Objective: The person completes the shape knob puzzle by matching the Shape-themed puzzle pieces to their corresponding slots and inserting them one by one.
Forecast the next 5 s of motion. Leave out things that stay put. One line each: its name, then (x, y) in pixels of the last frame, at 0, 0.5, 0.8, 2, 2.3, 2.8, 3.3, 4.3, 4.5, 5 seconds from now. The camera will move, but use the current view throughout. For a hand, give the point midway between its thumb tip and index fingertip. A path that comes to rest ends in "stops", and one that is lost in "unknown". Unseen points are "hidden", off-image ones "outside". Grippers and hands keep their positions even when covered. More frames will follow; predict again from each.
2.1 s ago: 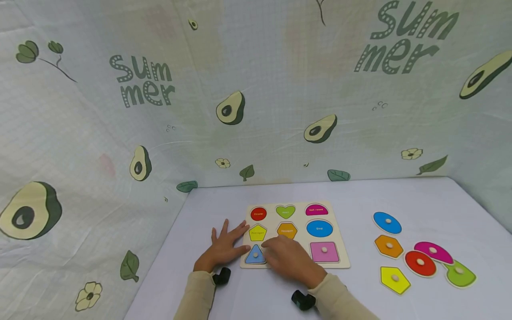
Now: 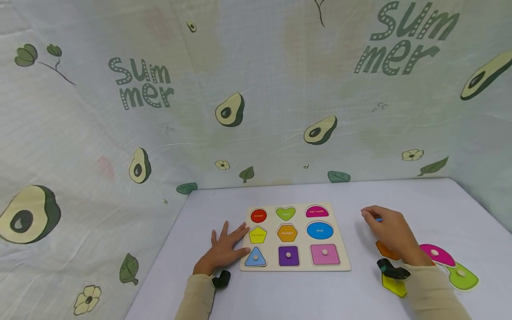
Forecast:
blue oval puzzle piece: (382, 220) (382, 220) (382, 220) (388, 224) (388, 224) (386, 219) (383, 215) (371, 211) (368, 211) (363, 211)
right hand: (367, 215) (380, 214) (388, 214) (397, 226) (397, 226) (396, 219) (392, 214) (380, 210) (375, 210) (370, 210)

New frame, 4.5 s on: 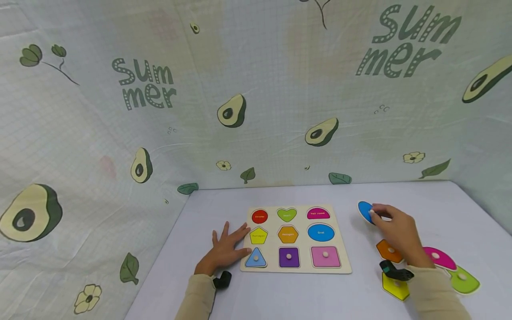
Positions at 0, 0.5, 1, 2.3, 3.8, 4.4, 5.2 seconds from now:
blue oval puzzle piece: (369, 212) (364, 213) (360, 214) (337, 216) (322, 228) stops
right hand: (376, 212) (371, 212) (368, 213) (345, 214) (324, 228) (323, 232) (322, 232)

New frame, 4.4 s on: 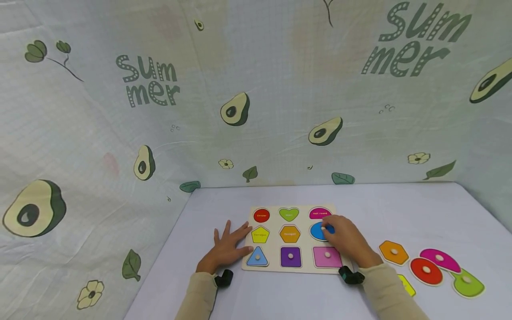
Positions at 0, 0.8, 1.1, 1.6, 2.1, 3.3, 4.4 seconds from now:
right hand: (325, 232) (324, 232) (324, 233) (334, 232) (351, 232) (386, 240) (395, 252)

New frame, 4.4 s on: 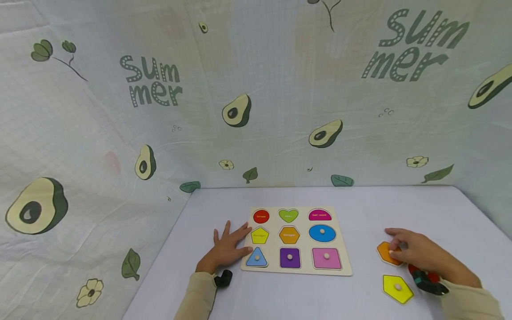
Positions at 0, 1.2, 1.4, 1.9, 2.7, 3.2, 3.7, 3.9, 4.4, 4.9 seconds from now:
orange hexagon puzzle piece: (390, 252) (365, 235) (360, 233) (349, 236) (326, 228) (317, 226) (310, 224) (308, 222) (300, 224) (292, 230)
right hand: (393, 254) (369, 236) (363, 237) (352, 240) (329, 232) (319, 230) (312, 227) (311, 226) (302, 228) (293, 233)

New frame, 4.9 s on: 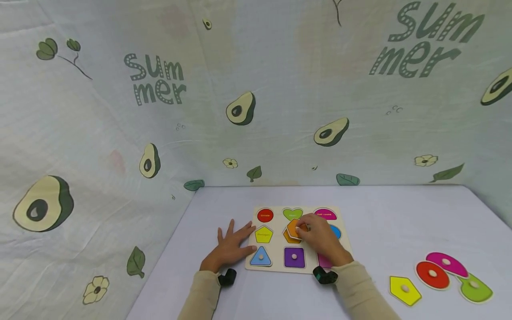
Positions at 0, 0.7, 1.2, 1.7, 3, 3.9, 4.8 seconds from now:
right hand: (298, 232) (295, 236) (293, 237) (294, 235) (356, 263) (395, 287) (399, 290)

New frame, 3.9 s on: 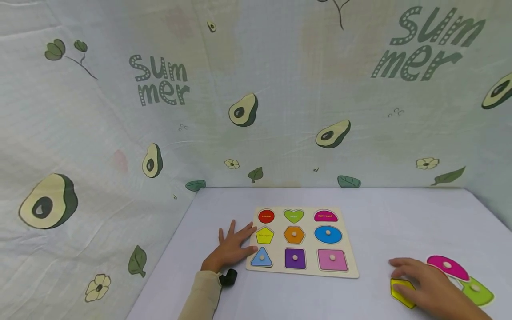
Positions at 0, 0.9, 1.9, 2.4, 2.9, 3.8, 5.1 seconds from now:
yellow pentagon puzzle piece: (404, 292) (401, 286) (388, 271) (382, 260) (368, 247) (342, 231) (309, 230)
right hand: (395, 289) (399, 292) (390, 276) (384, 264) (372, 250) (345, 232) (310, 233)

